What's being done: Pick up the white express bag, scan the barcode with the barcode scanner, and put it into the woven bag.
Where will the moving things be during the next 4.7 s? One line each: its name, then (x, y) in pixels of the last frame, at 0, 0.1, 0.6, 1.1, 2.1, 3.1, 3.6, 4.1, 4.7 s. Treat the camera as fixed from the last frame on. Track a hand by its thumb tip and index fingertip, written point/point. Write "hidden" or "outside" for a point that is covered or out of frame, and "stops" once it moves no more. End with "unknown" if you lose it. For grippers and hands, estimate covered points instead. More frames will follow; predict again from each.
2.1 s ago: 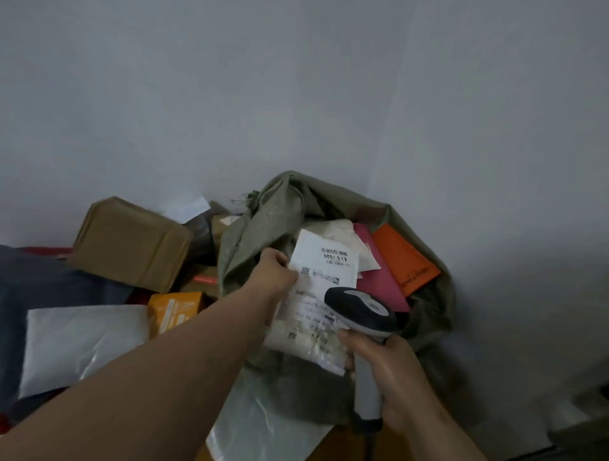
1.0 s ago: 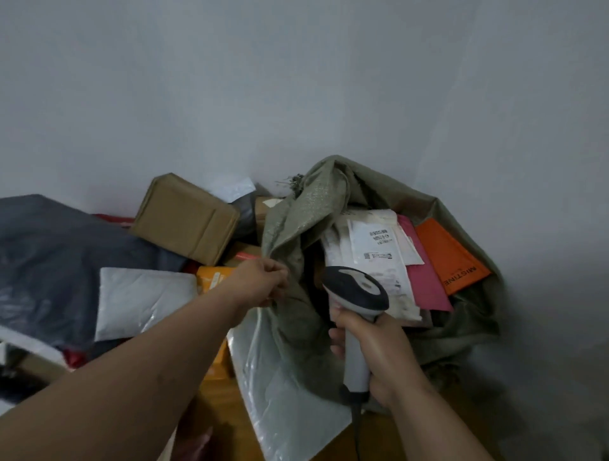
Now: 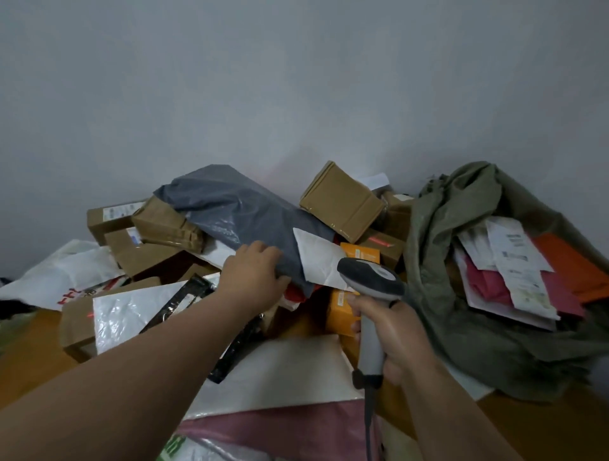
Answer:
gray barcode scanner: (371, 312) (377, 301) (383, 285) (371, 303) (191, 460) (335, 427) (447, 367) (572, 329) outside
small white padded express bag: (322, 259) (322, 259) (326, 253) (272, 207) (183, 272) (242, 276) (338, 280) (484, 268) (526, 231)
left hand: (290, 273)/(281, 250) (314, 272)/(306, 245) (325, 270)/(336, 250) (248, 217)/(253, 217) (109, 305)/(118, 294) (182, 316)/(191, 304) (314, 292)/(312, 274) (483, 257)/(492, 259) (549, 246)/(536, 219)
right hand: (344, 296)/(350, 301) (352, 286)/(355, 290) (361, 274)/(365, 274) (340, 286)/(344, 287) (113, 434)/(139, 420) (272, 406)/(272, 393) (405, 338)/(405, 352) (541, 307)/(537, 315) (586, 278)/(583, 279)

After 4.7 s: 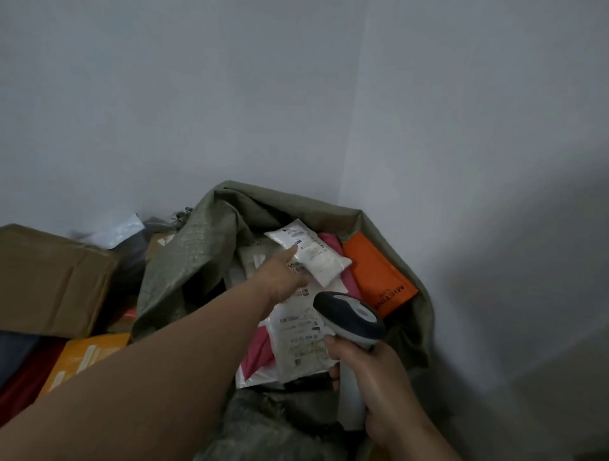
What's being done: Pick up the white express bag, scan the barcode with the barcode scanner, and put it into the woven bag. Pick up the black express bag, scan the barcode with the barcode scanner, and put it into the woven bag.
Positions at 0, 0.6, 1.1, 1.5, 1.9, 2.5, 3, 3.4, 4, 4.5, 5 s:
gray barcode scanner: (351, 350) outside hidden outside outside hidden hidden hidden hidden hidden outside
left hand: (308, 280)/(299, 242) (40, 386)/(57, 376) outside outside outside outside unknown
right hand: (323, 337)/(327, 333) outside/(96, 460) unknown

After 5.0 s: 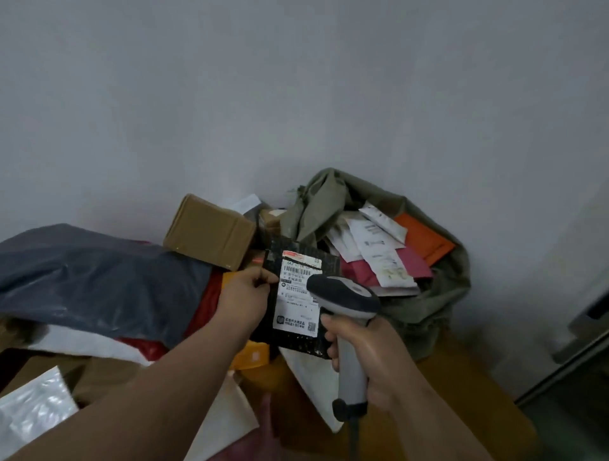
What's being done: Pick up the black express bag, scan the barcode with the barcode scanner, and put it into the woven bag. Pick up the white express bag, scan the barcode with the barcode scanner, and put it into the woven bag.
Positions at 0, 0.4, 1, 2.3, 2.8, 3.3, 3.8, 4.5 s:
gray barcode scanner: (348, 335) (413, 267) (395, 258) (196, 438) (76, 457) outside outside outside
black express bag: (298, 298) (373, 235) (344, 211) stops
white express bag marked 3010: (33, 409) (33, 409) (33, 409) (33, 409) (70, 409) (102, 395) (92, 380) (89, 366)
left hand: (264, 283)/(278, 282) (365, 239)/(371, 235) (344, 226)/(330, 216) outside/(94, 441) outside outside outside outside
right hand: (318, 320)/(319, 326) (393, 257)/(392, 261) (378, 251)/(380, 258) (151, 438)/(162, 430) outside/(46, 456) outside/(19, 459) outside outside

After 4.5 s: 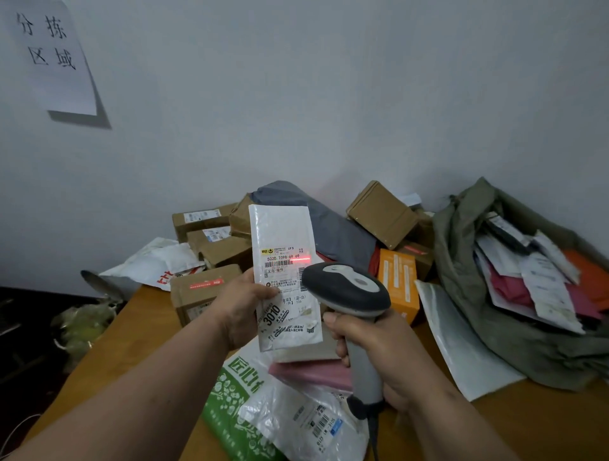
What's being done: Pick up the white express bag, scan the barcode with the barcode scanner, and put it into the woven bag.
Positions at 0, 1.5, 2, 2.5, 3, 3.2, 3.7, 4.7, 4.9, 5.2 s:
gray barcode scanner: (355, 328) (468, 312) (561, 299) (588, 276) (578, 271) (553, 266) (411, 300) (152, 269) (149, 262) (164, 245)
white express bag marked 3010: (285, 278) (385, 272) (496, 264) (535, 229) (532, 233) stops
left hand: (277, 295)/(284, 270) (370, 272)/(374, 261) (470, 253)/(480, 249) (529, 239)/(519, 223) (524, 226)/(515, 215) (488, 230)/(480, 226) (305, 262)/(306, 260) (94, 271)/(101, 270) (107, 256)/(114, 253) (133, 249)/(136, 240)
right hand: (322, 319)/(326, 323) (441, 296)/(440, 304) (532, 286)/(542, 295) (568, 264)/(566, 273) (557, 260)/(557, 267) (532, 255)/(529, 261) (384, 290)/(385, 299) (126, 259)/(134, 269) (128, 251)/(135, 263) (148, 238)/(151, 249)

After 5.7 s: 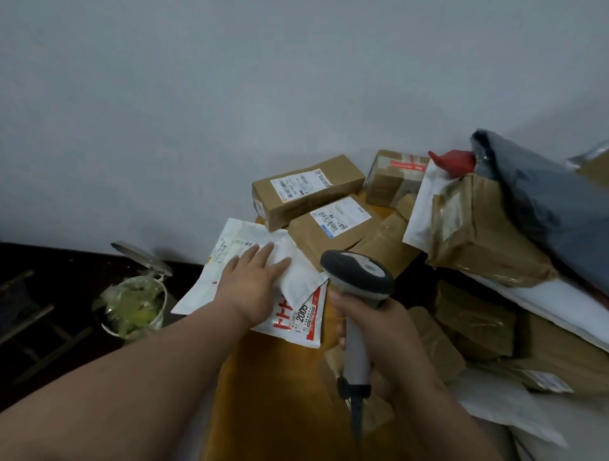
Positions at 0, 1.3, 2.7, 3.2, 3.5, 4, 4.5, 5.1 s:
gray barcode scanner: (356, 310) outside hidden hidden hidden hidden hidden hidden
white express bag marked 2007: (290, 268) (391, 295) (453, 342) (497, 363) (548, 363) outside outside outside
left hand: (282, 293)/(290, 251) (358, 417)/(358, 333) outside outside outside outside outside outside
right hand: (329, 297)/(336, 307) outside unknown

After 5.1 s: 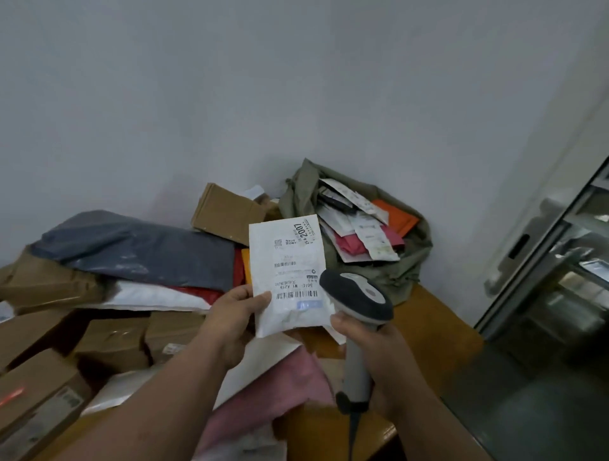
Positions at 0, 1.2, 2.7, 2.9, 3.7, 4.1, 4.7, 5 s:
gray barcode scanner: (357, 329) (351, 222) (433, 259) (435, 247) (467, 159) (445, 190) (442, 203) (416, 215)
white express bag with long label: (373, 238) (373, 238) (373, 238) (378, 236) (372, 215) (369, 237) stops
white express bag marked 2007: (290, 274) (337, 235) stops
green woven bag: (357, 233) (357, 233) (349, 242) (330, 248) (365, 221) (363, 243) (372, 246) (378, 244)
left hand: (270, 298)/(273, 297) (318, 215)/(309, 214) (380, 247)/(373, 234) (403, 250)/(398, 230) (395, 212)/(374, 206) (390, 252)/(368, 249) (357, 259)/(355, 262) (334, 239)/(335, 240)
right hand: (327, 322)/(333, 319) (340, 223)/(346, 230) (420, 250)/(419, 253) (421, 242)/(422, 244) (449, 165)/(462, 166) (435, 192)/(439, 186) (427, 200)/(433, 198) (401, 213)/(402, 212)

